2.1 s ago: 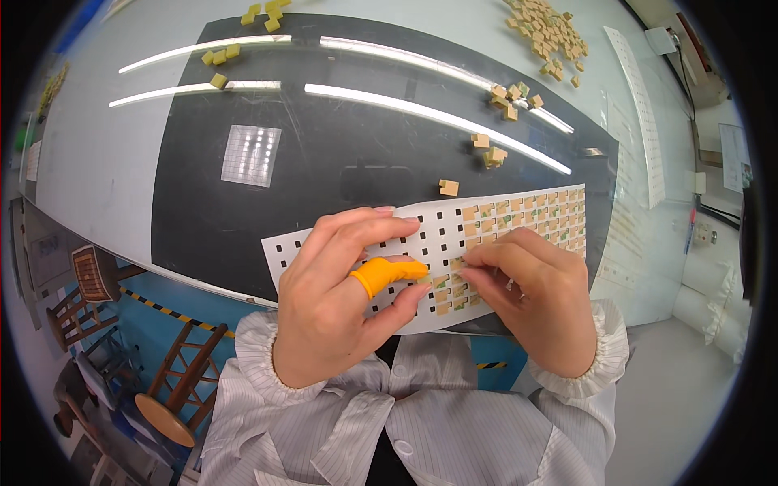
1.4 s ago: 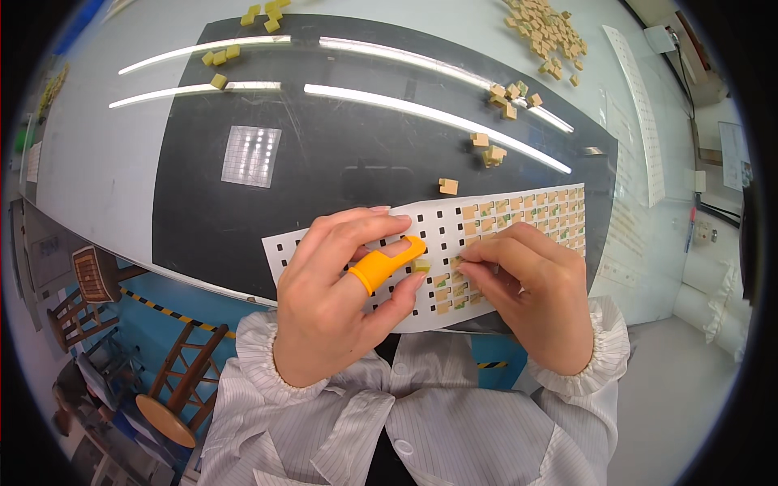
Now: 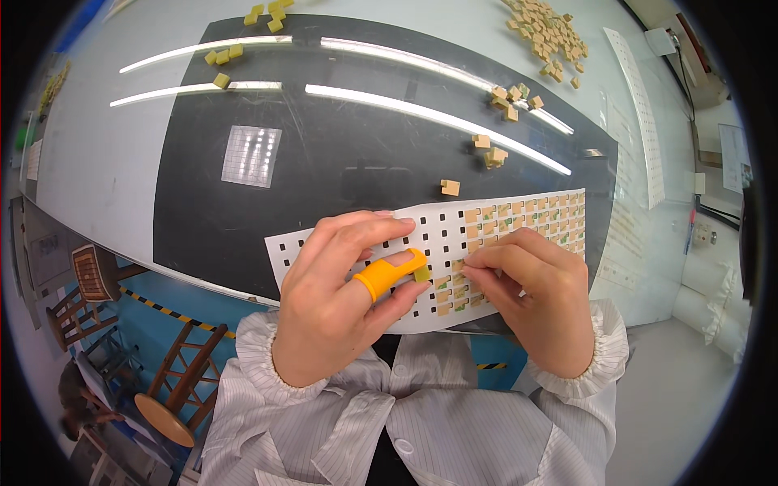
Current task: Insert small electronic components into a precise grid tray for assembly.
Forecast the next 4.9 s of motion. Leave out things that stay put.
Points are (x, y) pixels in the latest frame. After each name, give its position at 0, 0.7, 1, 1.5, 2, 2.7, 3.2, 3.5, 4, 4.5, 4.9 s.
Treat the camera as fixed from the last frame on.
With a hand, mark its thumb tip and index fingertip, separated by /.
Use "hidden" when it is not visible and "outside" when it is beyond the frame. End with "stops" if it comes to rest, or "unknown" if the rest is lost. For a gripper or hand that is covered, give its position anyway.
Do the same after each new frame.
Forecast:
small yellow cube: (422, 275) (417, 276) (420, 274) (420, 277) (422, 277) (425, 275) (425, 276) (430, 273) (463, 203) hidden hidden
bunch of tan-topped cubes: (502, 126) (502, 126) (502, 126) (502, 126) (502, 126) (502, 126) (502, 126) (502, 126) (502, 126) (495, 89) hidden
left hand: (408, 285)/(407, 260) (400, 286)/(401, 261) (400, 285)/(401, 261) (399, 287)/(400, 263) (401, 285)/(399, 261) (405, 283)/(403, 258) (405, 282)/(406, 258) (409, 288)/(413, 255) (411, 284)/(403, 259) (417, 270)/(405, 251) (424, 274)/(413, 251)
right hand: (475, 273)/(477, 262) (474, 263)/(480, 258) (472, 273)/(481, 261) (465, 281)/(473, 278) (434, 275)/(442, 281) (436, 271)/(446, 277) (434, 272)/(446, 277) (434, 273)/(445, 276) (463, 210)/(475, 202) (483, 124)/(451, 88) outside

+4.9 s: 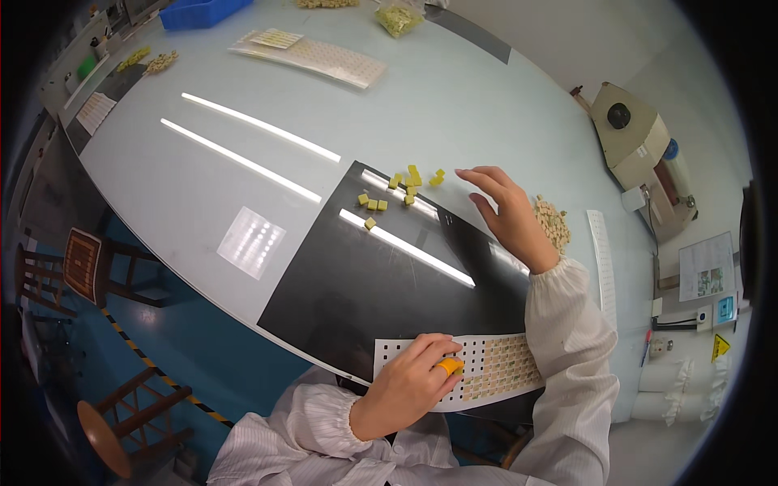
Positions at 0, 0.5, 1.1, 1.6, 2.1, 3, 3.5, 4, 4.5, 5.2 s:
bunch of yellow cubes: (424, 186) (424, 186) (447, 178) (440, 183) (422, 190) (417, 189) (410, 195) (436, 228) (469, 363) (464, 370)
right hand: (474, 196)/(461, 174) (451, 179)/(444, 169) (451, 186)/(450, 178) (443, 190)/(441, 180) (421, 200)/(423, 191) (422, 198)/(417, 187) (418, 201)/(403, 191) (438, 233)/(434, 224) (472, 370)/(469, 357) (466, 376)/(461, 363)

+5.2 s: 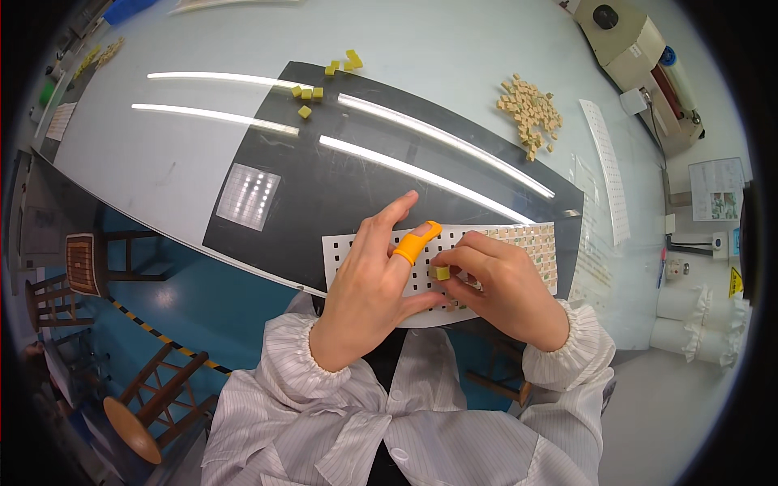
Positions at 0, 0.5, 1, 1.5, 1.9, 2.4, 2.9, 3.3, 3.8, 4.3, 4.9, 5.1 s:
left hand: (435, 295)/(425, 232) (435, 302)/(427, 236) (430, 294)/(431, 258) (423, 290)/(429, 262) (424, 289)/(428, 267) (422, 290)/(425, 267) unknown
right hand: (450, 283)/(440, 266) (451, 286)/(445, 264) (460, 298)/(461, 280) (465, 291)/(459, 270) (461, 293)/(461, 274) (453, 302)/(458, 290) (452, 300)/(459, 287) (455, 297)/(461, 286) (452, 298)/(460, 289) (464, 291)/(470, 286) (451, 284)/(457, 284) (451, 284)/(457, 285)

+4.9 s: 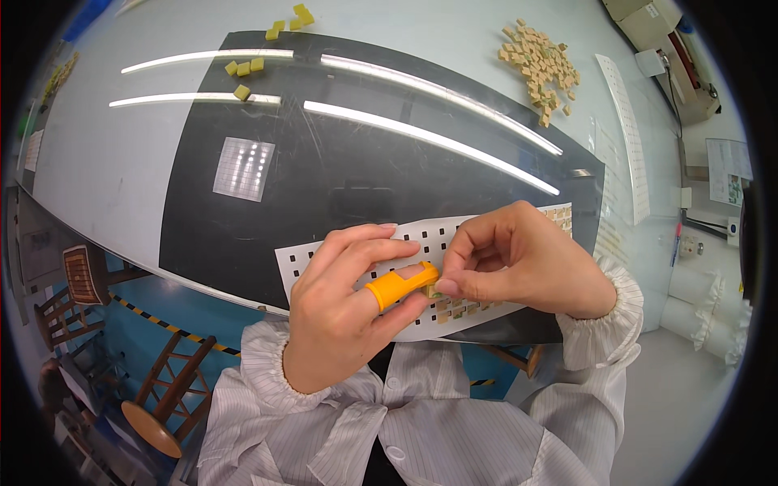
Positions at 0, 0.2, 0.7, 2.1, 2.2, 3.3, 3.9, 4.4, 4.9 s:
right hand: (442, 294)/(451, 290) (443, 294)/(450, 292) (444, 294)/(450, 290) (453, 300)/(467, 288) (462, 297)/(473, 285) (447, 290)/(451, 290) (445, 288)/(448, 290) (444, 288)/(450, 289) (438, 292)/(458, 290)

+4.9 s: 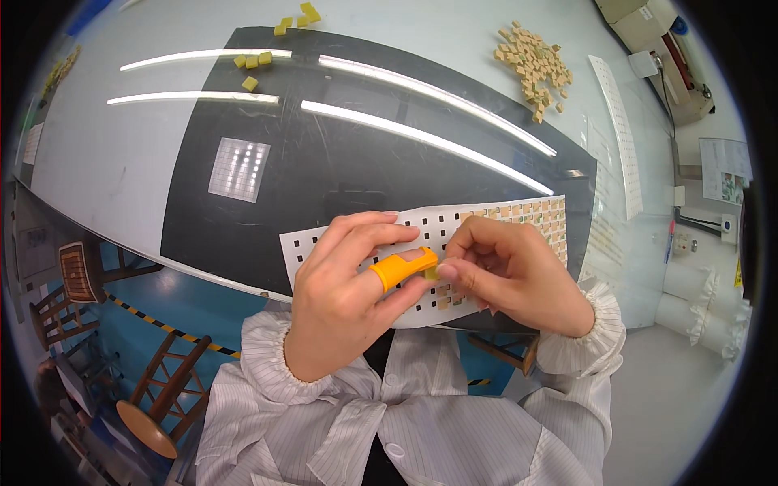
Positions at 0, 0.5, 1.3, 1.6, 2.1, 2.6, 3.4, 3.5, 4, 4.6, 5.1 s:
small yellow cube: (433, 272) (509, 160) stops
right hand: (439, 277)/(458, 277) (460, 287)/(465, 271) (453, 296)/(462, 288) (444, 268)/(450, 274) (440, 271)/(444, 276) (439, 271)/(444, 276) (433, 278)/(442, 264) (437, 275)/(444, 266) (455, 280)/(462, 266) (450, 309)/(459, 299) (455, 270)/(460, 272)

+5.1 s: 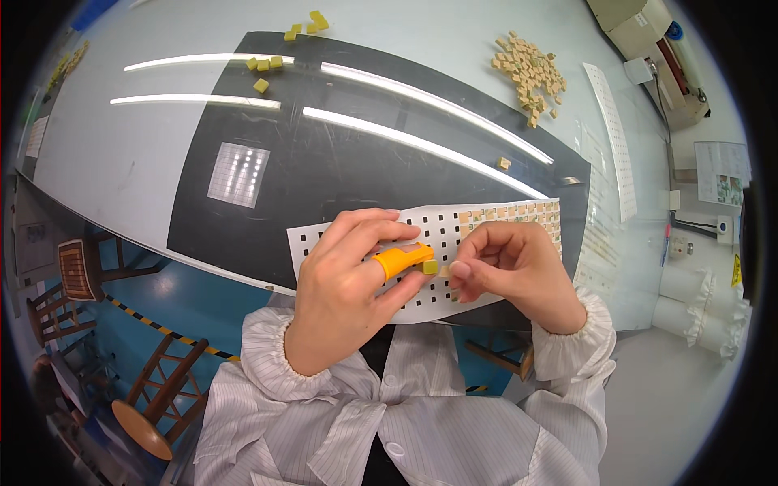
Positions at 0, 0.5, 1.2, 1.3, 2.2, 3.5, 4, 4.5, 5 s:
small yellow cube: (430, 267) (430, 268) (429, 269) (428, 269) (496, 190) (522, 137) stops
small yellow cube: hidden hidden hidden hidden (425, 265) (440, 286) stops
left hand: (413, 275)/(409, 252) (408, 274)/(415, 251) (409, 275)/(414, 252) (408, 276)/(415, 252) (409, 274)/(408, 253) (425, 296)/(426, 273) stops
right hand: (453, 267)/(458, 270) (440, 269)/(447, 272) (438, 269)/(447, 271) (436, 268)/(446, 270) (487, 206)/(487, 198) (468, 284)/(475, 281) (452, 289)/(460, 290) stops

